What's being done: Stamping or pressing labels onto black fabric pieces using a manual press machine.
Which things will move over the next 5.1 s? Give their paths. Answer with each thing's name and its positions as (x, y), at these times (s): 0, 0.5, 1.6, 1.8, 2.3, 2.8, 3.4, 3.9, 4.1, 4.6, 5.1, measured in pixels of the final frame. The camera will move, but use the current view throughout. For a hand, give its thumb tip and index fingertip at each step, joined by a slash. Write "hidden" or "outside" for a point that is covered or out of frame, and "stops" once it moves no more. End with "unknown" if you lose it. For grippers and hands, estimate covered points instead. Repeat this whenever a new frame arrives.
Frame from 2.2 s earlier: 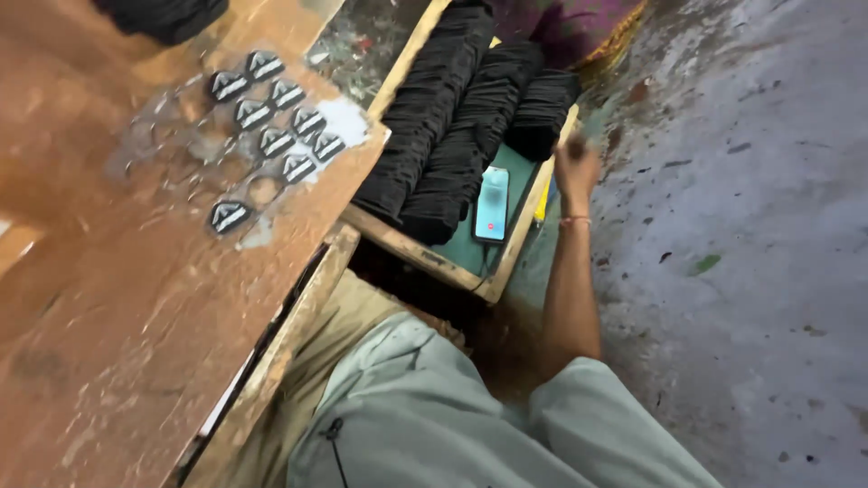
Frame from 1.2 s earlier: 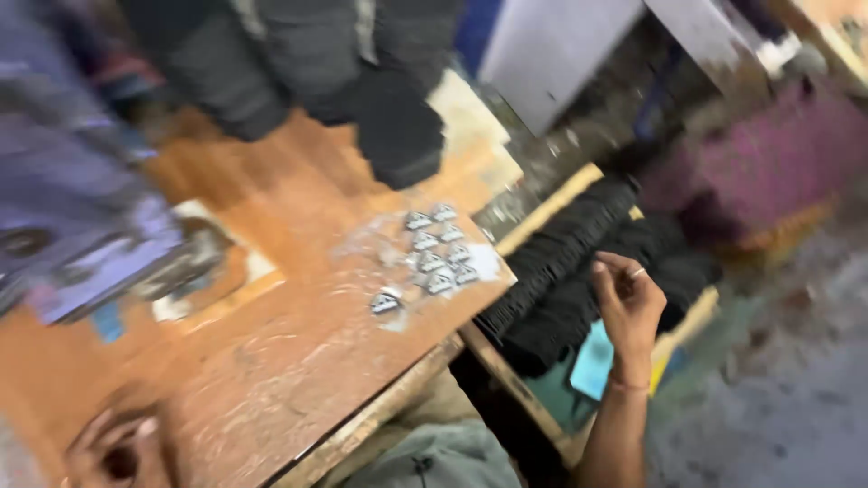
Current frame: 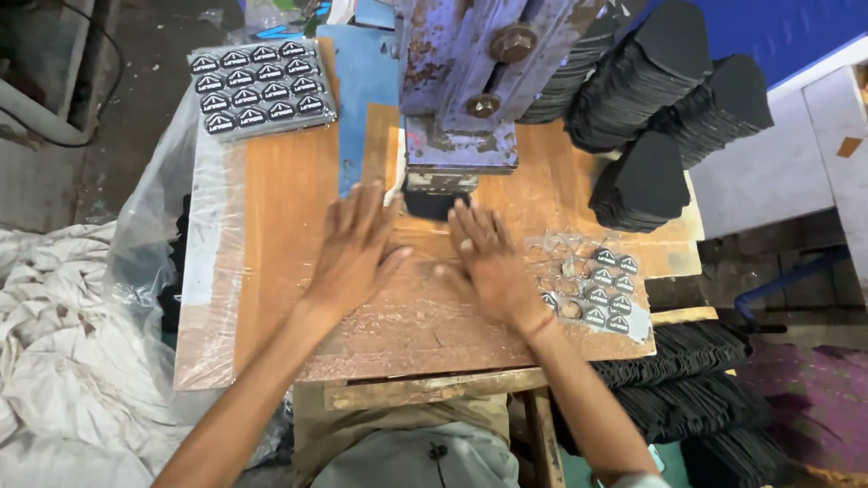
partly used clear label sheet: (590, 285) (590, 285) (532, 278) (391, 238) (427, 215) (428, 213) (436, 208) stops
left hand: (405, 252)/(391, 200) (418, 246)/(409, 203) (414, 242)/(412, 208) (402, 243)/(416, 205) (403, 238)/(413, 197) (405, 240)/(417, 199) (381, 253)/(380, 221) (333, 297)/(314, 274) (333, 297)/(316, 270) (336, 300)/(316, 275) (364, 272)/(334, 228)
right hand: (437, 275)/(455, 220) (442, 242)/(454, 210) (584, 274)/(585, 270) (449, 251)/(447, 238) (477, 226)/(480, 193) (478, 229)/(482, 197) (491, 260)/(489, 256) (622, 369)/(613, 369) (657, 368)/(650, 368) (600, 296)/(629, 267) (622, 285)/(647, 265)

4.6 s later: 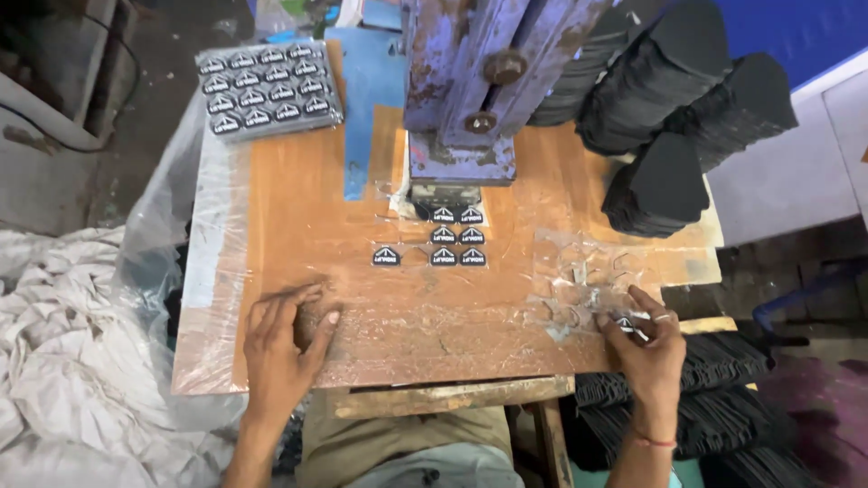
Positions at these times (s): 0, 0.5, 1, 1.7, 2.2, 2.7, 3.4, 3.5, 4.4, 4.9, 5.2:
partly used clear label sheet: (430, 228) (430, 228) (433, 229) (253, 280) stops
clear sheet with one label: (587, 282) (594, 284) (583, 284) (583, 284) (583, 284) (583, 284) (531, 294) (450, 249) (406, 177) (398, 175) (395, 172)
black fabric piece: (434, 210) (434, 210) (431, 197) (254, 225) stops
black fabric piece: (667, 174) (667, 174) (667, 174) (434, 275) (441, 208) stops
left hand: (333, 319)/(314, 293) (362, 291)/(334, 247) (447, 207)/(435, 168) (296, 260)/(242, 193) (426, 250)/(416, 202) (427, 251)/(417, 207) (423, 256)/(424, 215) (421, 255)/(423, 216) (423, 251)/(411, 205) (423, 253)/(425, 213) (424, 251)/(424, 208)
right hand: (604, 320)/(634, 291) (626, 309)/(653, 289) (673, 250)/(714, 215) (434, 365)/(460, 299) (447, 257)/(461, 212) (453, 247)/(462, 209) (567, 324)/(567, 297) (486, 273)/(479, 242) (458, 200)/(470, 196) (452, 198)/(462, 201) (444, 200)/(457, 209)

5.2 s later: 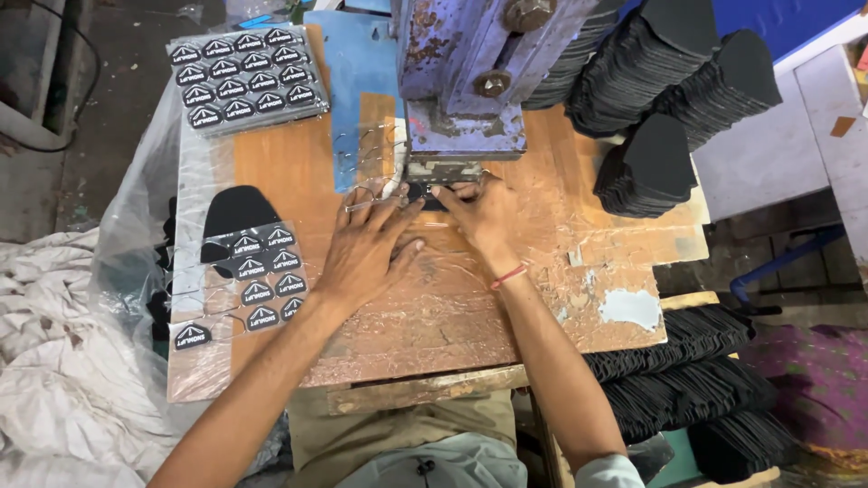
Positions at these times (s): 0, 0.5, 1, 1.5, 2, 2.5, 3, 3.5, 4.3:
partly used clear label sheet: (241, 282) (241, 282) (241, 282) (241, 282) (256, 278) (387, 352) (405, 350) (554, 269) (595, 285)
black fabric piece: (240, 225) (240, 225) (240, 225) (240, 225) (245, 217) (369, 288) (377, 245) (319, 235) hidden
black fabric piece: (429, 194) (429, 194) (429, 194) (429, 194) (429, 194) (429, 194) (429, 194) (429, 194) (448, 189)
left hand: (421, 245)/(420, 201) (422, 245)/(418, 198) (421, 248)/(419, 198) (423, 247)/(418, 198) (275, 235)/(206, 200) (375, 312)/(346, 266) (389, 269)/(357, 209) (321, 267)/(263, 200) (413, 204)/(418, 171)
right hand: (439, 191)/(452, 200) (448, 235)/(457, 201) (446, 238)/(456, 199) (446, 239)/(456, 199) (500, 305)/(501, 275) (424, 322)/(429, 292) (445, 338)/(437, 323) (594, 262)/(607, 241) (673, 243)/(708, 218)

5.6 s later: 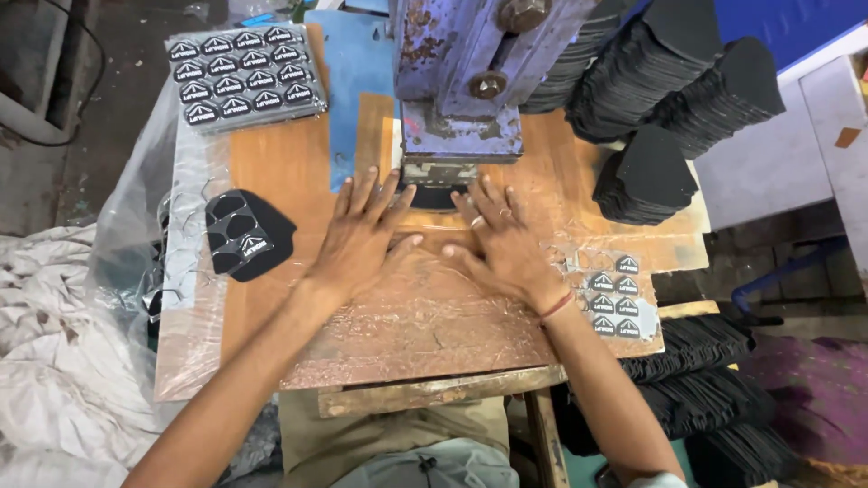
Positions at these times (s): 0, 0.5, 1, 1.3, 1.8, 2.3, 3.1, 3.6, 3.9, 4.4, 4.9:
partly used clear label sheet: (594, 294) (594, 294) (596, 323) (403, 247) (429, 201) stops
clear sheet with one label: (214, 233) (214, 233) (214, 233) (214, 233) (214, 233) (214, 233) (229, 242) (354, 311) hidden hidden hidden
black fabric piece: (252, 236) (252, 236) (252, 236) (252, 236) (252, 236) (252, 236) (260, 249) (390, 291) (395, 290) (393, 292) (80, 281)
left hand: (417, 239)/(408, 188) (417, 246)/(408, 195) (412, 250)/(405, 200) (399, 247)/(408, 197) (401, 232)/(401, 190) (403, 234)/(413, 195) (243, 227)/(217, 187) (383, 293)/(376, 268) (397, 253)/(383, 280) (396, 301)/(387, 250) (108, 286)/(57, 274)
right hand: (445, 250)/(459, 193) (454, 248)/(462, 209) (643, 315)/(647, 305) (460, 255)/(455, 230) (468, 209)/(481, 179) (467, 208)/(477, 175) (530, 300)/(528, 282) (399, 288)/(400, 279) (436, 353)/(436, 346) (486, 431)/(475, 426) (555, 317)/(554, 307)

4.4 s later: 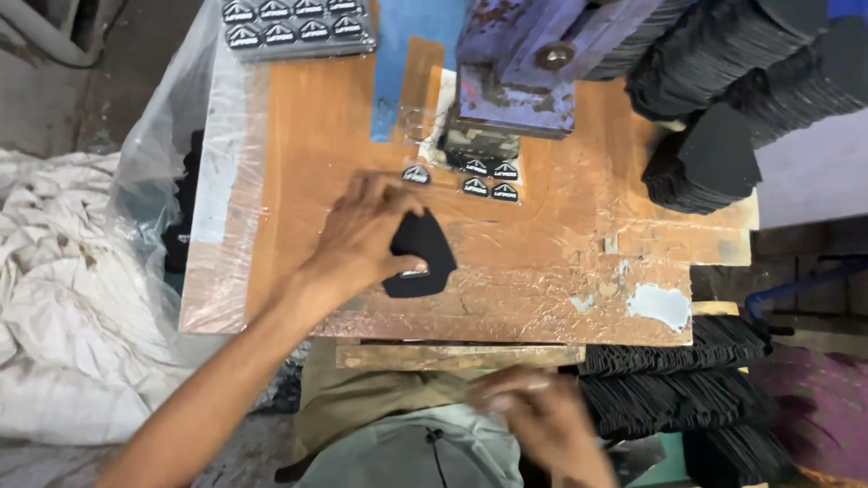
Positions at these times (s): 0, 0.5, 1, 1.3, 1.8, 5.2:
partly used clear label sheet: (461, 169) (461, 169) (453, 170) (411, 187) (254, 197) (254, 197)
black fabric piece: (418, 255) (99, 207) hidden hidden hidden hidden
black fabric piece: (465, 160) (465, 160) (461, 146) (405, 130) (251, 157) (251, 157)
black fabric piece: (716, 150) (716, 150) (716, 150) (727, 164) (471, 232) (454, 145)
left hand: (419, 265)/(416, 211) (127, 216)/(77, 197) (472, 159)/(466, 93) (407, 173)/(400, 87) (311, 203)/(253, 116) (254, 328)/(237, 319)
right hand: (496, 405)/(487, 398) (580, 301)/(580, 290) (694, 216)/(731, 193) (724, 208)/(742, 186) (457, 325)/(488, 257) unknown

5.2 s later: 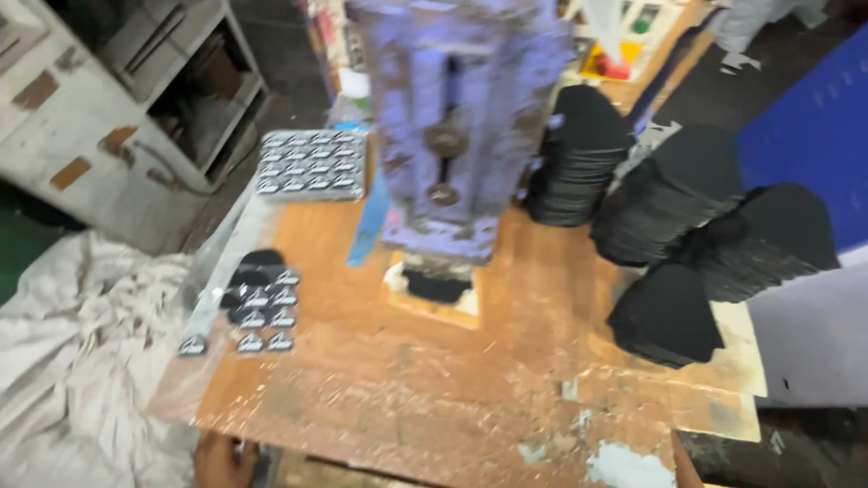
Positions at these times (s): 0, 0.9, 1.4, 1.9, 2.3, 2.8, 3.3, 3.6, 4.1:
full clear label sheet: (312, 161) (321, 162) (325, 160) (419, 428) (465, 429) (473, 325) stops
left hand: (254, 446)/(242, 434) (346, 200)/(341, 167) (331, 188)/(342, 182) outside/(435, 453) (411, 349)/(413, 298) (402, 334)/(413, 298) (412, 343)/(423, 304) stops

